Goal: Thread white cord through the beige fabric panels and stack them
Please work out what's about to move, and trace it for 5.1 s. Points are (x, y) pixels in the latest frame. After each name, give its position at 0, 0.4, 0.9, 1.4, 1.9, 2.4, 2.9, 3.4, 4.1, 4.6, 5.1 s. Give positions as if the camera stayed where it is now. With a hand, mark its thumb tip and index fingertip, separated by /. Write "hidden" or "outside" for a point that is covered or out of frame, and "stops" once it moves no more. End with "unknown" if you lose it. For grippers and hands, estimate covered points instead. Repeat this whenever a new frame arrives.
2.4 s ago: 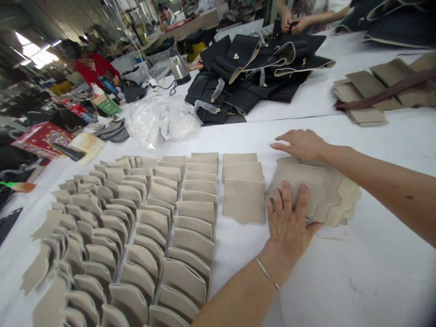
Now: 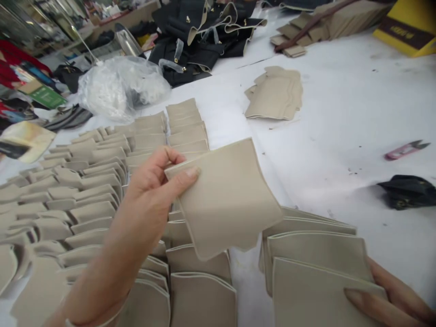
small stack of beige panels: hidden (324, 269) (279, 263) stops
beige fabric panel: hidden (299, 325) outside stops

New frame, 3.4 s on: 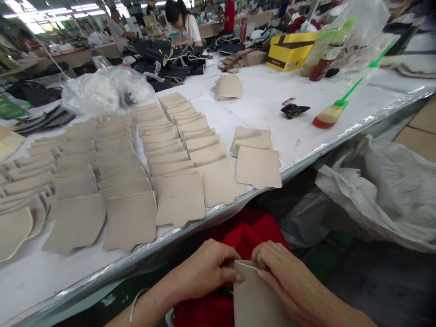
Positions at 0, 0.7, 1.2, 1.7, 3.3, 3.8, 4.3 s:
beige fabric panel: (259, 298) (260, 303) (269, 305) (271, 307) (290, 125) (268, 120) (268, 120)
beige fabric panel: (258, 167) (258, 167) (258, 167) (258, 167) (258, 167) (258, 167) (268, 162)
left hand: (245, 277)/(245, 279) (255, 278)/(252, 288) (257, 273)/(262, 286) (269, 276)/(274, 288) (242, 215)/(244, 211) unknown
right hand: (261, 268)/(259, 279) (262, 269)/(261, 281) (270, 272)/(274, 283) (281, 274)/(285, 284) (295, 112)/(291, 119) (275, 135)/(277, 137) (284, 139)/(293, 146)

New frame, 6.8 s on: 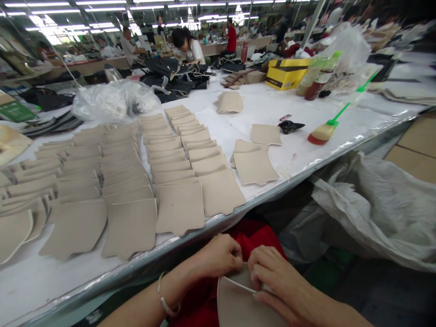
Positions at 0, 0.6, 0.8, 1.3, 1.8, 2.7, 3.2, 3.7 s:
beige fabric panel: (245, 302) (252, 310) (254, 317) (258, 320) (263, 321) (268, 317) (268, 318) (267, 322)
left hand: (240, 270)/(238, 271) (240, 296)/(234, 295) (240, 293)/(231, 301) (252, 298)/(249, 302) (252, 297)/(256, 302) (272, 288)/(267, 304) (266, 287)/(270, 301) (271, 296)/(266, 303)
right hand: (255, 295)/(259, 301) (260, 282)/(259, 294) (259, 283)/(258, 296) (259, 284)/(265, 297) (261, 289)/(266, 298) (273, 290)/(282, 291) (280, 294)/(281, 293) (272, 286)/(283, 299)

